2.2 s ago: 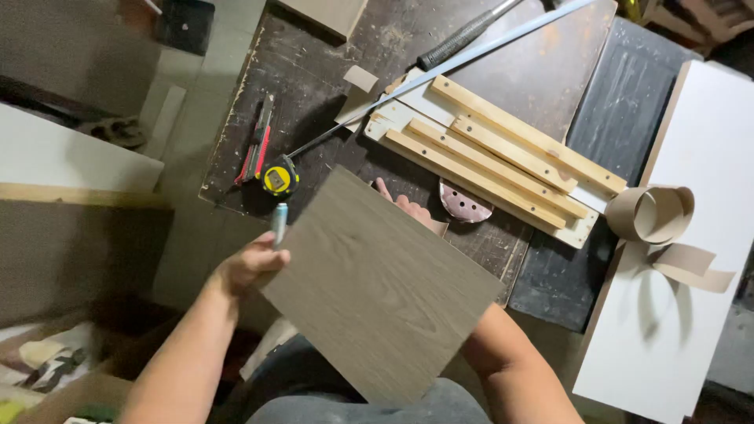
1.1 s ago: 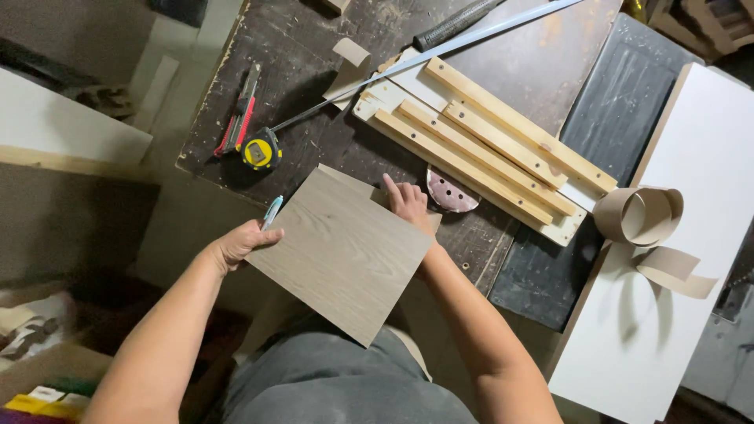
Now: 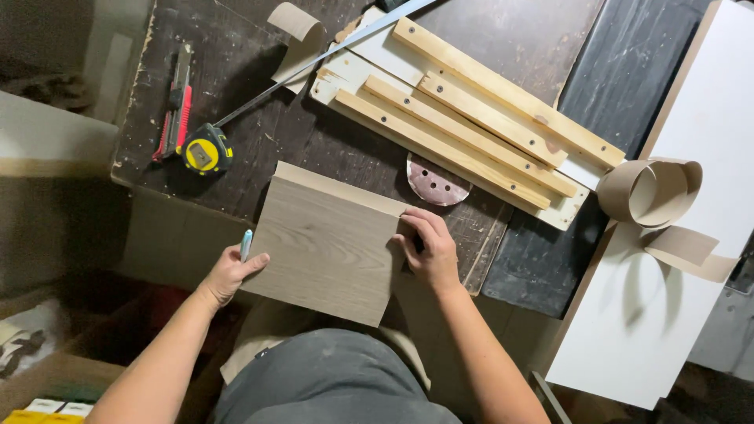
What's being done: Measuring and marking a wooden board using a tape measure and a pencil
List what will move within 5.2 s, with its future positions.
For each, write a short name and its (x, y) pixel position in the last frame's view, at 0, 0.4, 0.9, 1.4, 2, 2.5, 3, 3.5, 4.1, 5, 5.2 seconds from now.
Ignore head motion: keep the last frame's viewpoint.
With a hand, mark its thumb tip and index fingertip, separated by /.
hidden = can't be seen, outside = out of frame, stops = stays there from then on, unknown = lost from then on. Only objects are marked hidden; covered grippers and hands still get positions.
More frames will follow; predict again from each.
grey wood-grain board: (325, 252) (324, 254) (324, 249) (323, 243) (321, 238) (320, 238) (321, 242) (324, 242) (322, 243) (323, 236) (323, 235)
white and blue pen: (246, 245) (242, 250) (250, 257) (248, 216) (255, 191) (253, 188) (252, 181) (257, 184) stops
left hand: (268, 258)/(252, 267) (268, 263)/(251, 274) (272, 262)/(250, 276) (269, 218)/(248, 188) (277, 198)/(268, 181) (274, 193)/(265, 187) (273, 189)/(266, 177) (273, 190)/(268, 174) (273, 191)/(269, 183) (272, 189)/(271, 178) (272, 188)/(272, 176)
right hand: (394, 235)/(404, 218) (391, 238)/(400, 221) (391, 229)/(397, 212) (389, 231)/(421, 207) (389, 227)/(410, 215) stops

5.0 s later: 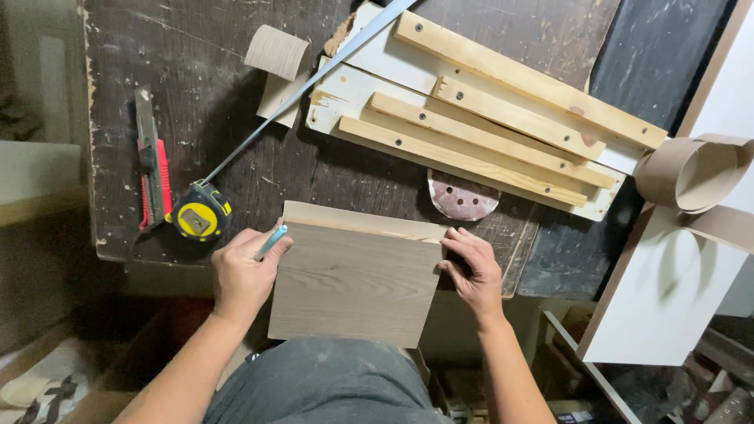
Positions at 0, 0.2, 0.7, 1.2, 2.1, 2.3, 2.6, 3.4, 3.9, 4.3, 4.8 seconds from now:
white and blue pen: (271, 241) (271, 243) (271, 243) (271, 243) (271, 244) (271, 243) (272, 241) (270, 241) (250, 245) (366, 244) (439, 225)
left hand: (289, 239)/(285, 227) (289, 238)/(285, 225) (290, 238)/(287, 224) (290, 238)/(286, 226) (291, 237)/(287, 225) (289, 237)/(287, 226) (289, 237)/(286, 227) (293, 237)/(288, 234) (270, 234)/(278, 235) (410, 247)/(402, 243) (453, 240)/(451, 235)
right hand: (436, 260)/(443, 240) (436, 259)/(443, 239) (437, 259)/(443, 239) (440, 257)/(450, 237) (437, 258)/(445, 239) (437, 258)/(445, 239) (438, 259)/(446, 241) (402, 276)/(392, 258) (373, 301)/(371, 258) (371, 299)/(373, 265) (382, 297)/(372, 270)

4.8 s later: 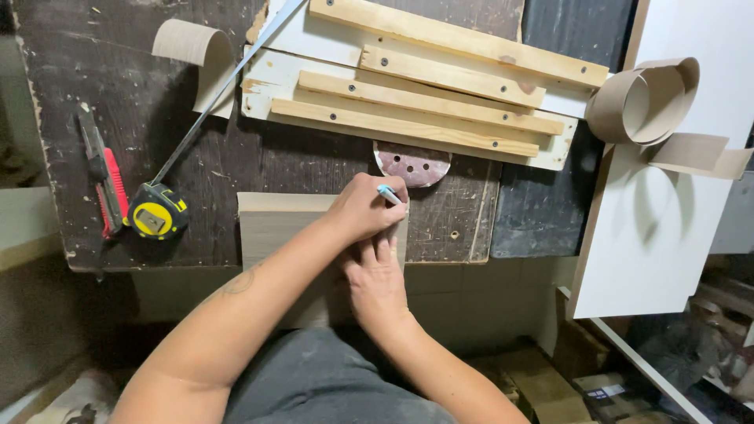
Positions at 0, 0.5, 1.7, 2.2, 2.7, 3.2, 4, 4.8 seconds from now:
grey wood-grain board: (320, 269) (318, 269) (313, 260) (307, 246) (314, 263) (324, 270) (323, 262) (320, 222)
white and blue pen: (390, 196) (312, 188) (182, 243) (175, 226) (246, 256) (247, 206) (41, 178) (90, 132)
beige edge banding strip: (306, 201) (306, 201) (306, 201) (306, 201) (306, 201) (314, 221) (108, 187) (59, 70)
left hand: (406, 208)/(404, 204) (331, 204)/(324, 204) (218, 228)/(216, 229) (213, 205)/(210, 209) (273, 260)/(256, 237) (254, 206)/(250, 202) (92, 160)/(64, 175) (119, 128)/(97, 127)
right hand: (349, 276)/(336, 251) (340, 285)/(331, 239) (337, 289)/(329, 239) (337, 280)/(328, 239) (350, 280)/(364, 246) (381, 296)/(379, 297) (391, 300)/(385, 275) (375, 259)/(381, 272)

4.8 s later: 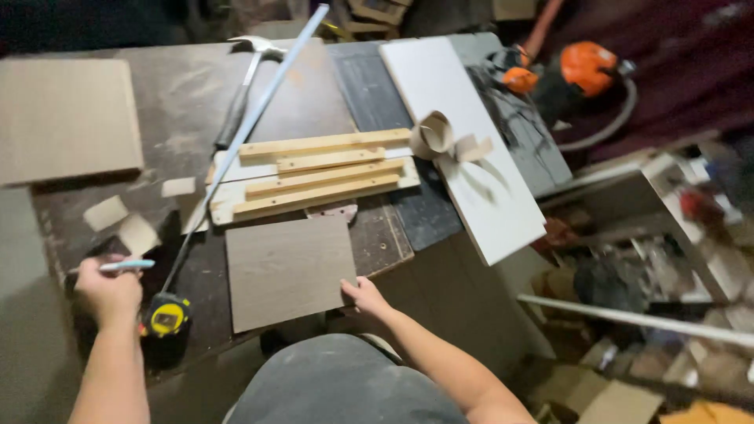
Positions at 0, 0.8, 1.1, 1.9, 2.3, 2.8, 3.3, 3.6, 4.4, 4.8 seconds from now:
white and blue pen: (115, 266) (107, 300) (167, 304) (383, 278) (349, 300) (257, 350) (232, 302) (233, 282) (157, 315) (158, 305)
yellow and black tape measure: (167, 317) (167, 317) (167, 317) (167, 317) (167, 317) (167, 317) (167, 317) (167, 317) (165, 306) (177, 304)
beige edge banding strip: (472, 150) (472, 150) (472, 150) (386, 262) (363, 273) (304, 309) (289, 294) (281, 278) (290, 276) (291, 276)
left hand: (134, 258)/(121, 260) (130, 279)/(116, 282) (186, 287)/(174, 288) (408, 267)/(393, 261) (363, 304)/(363, 284) (266, 356)/(266, 342) (238, 292)/(237, 287) (239, 272)/(235, 269) (182, 297)/(156, 309) (189, 314)/(151, 300)
right hand: (340, 280)/(349, 290) (397, 249)/(401, 252) (444, 188)/(449, 187) (441, 283)/(444, 287) (401, 282)/(388, 271) (317, 306)/(331, 297) (308, 298)/(299, 280) (303, 283)/(287, 262) (282, 283)/(263, 280) (275, 289)/(258, 284)

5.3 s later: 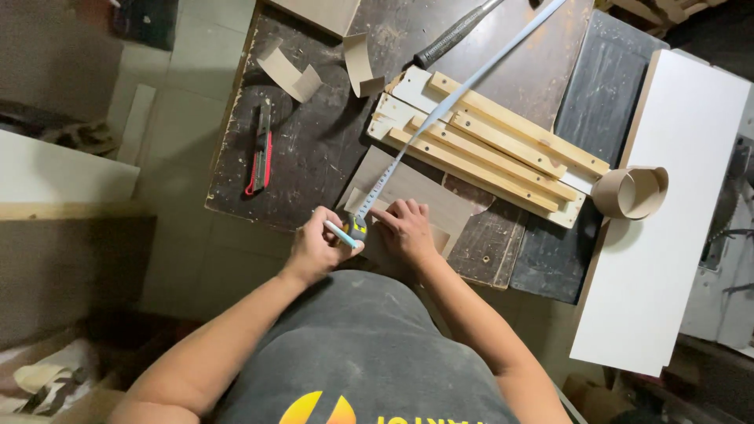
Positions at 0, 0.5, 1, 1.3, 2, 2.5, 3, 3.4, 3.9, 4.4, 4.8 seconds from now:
white and blue pen: (339, 233) (343, 237) (347, 233) (342, 238) (340, 238) (340, 234) (339, 233) (339, 234) (322, 216) (338, 216) (339, 214)
yellow and black tape measure: (356, 230) (354, 226) (358, 227) (354, 232) (357, 239) (358, 238) (357, 237) (357, 239) (354, 245) stops
left hand: (358, 248)/(340, 229) (367, 232)/(343, 225) (376, 230)/(354, 225) (371, 235)/(352, 228) (371, 235)/(351, 227) (370, 232)/(351, 223) (370, 232)/(351, 222) (371, 235)/(349, 223) (336, 203)/(343, 186) (355, 202)/(351, 200) (355, 199)/(352, 199)
right hand: (379, 225)/(372, 211) (383, 221)/(372, 206) (378, 223)/(367, 202) (379, 219)/(366, 202) (380, 209)/(364, 208) (381, 206)/(363, 205) (384, 206)/(363, 203) (382, 205)/(364, 203) (383, 206)/(365, 204) (384, 210)/(364, 204) (377, 210)/(362, 204)

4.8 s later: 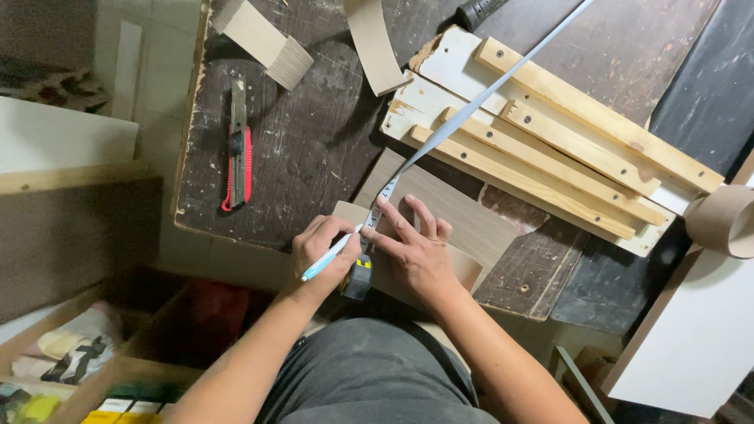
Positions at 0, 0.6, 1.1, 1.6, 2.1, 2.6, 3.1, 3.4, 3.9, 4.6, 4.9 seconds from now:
white and blue pen: (331, 253) (331, 255) (347, 273) (348, 271) (395, 280) (392, 267) (385, 261) (383, 262) (390, 249) stops
yellow and black tape measure: (358, 277) (358, 277) (361, 269) (404, 298) (417, 302) stops
beige edge banding strip: (406, 243) (406, 242) (409, 245) (391, 236) (417, 247) stops
left hand: (353, 232)/(349, 233) (352, 231)/(350, 233) (384, 259)/(377, 243) (379, 260)/(371, 244) (417, 276)/(413, 258) (410, 260)/(406, 245) (405, 258)/(399, 237) (403, 257)/(397, 238) (394, 250)/(411, 233) stops
right hand: (383, 241)/(363, 234) (378, 242)/(363, 233) (387, 243)/(366, 234) (426, 267)/(407, 255) (438, 274)/(427, 263) (435, 279)/(437, 265) (434, 280)/(428, 256) (429, 284)/(427, 254) (440, 273)/(427, 253) stops

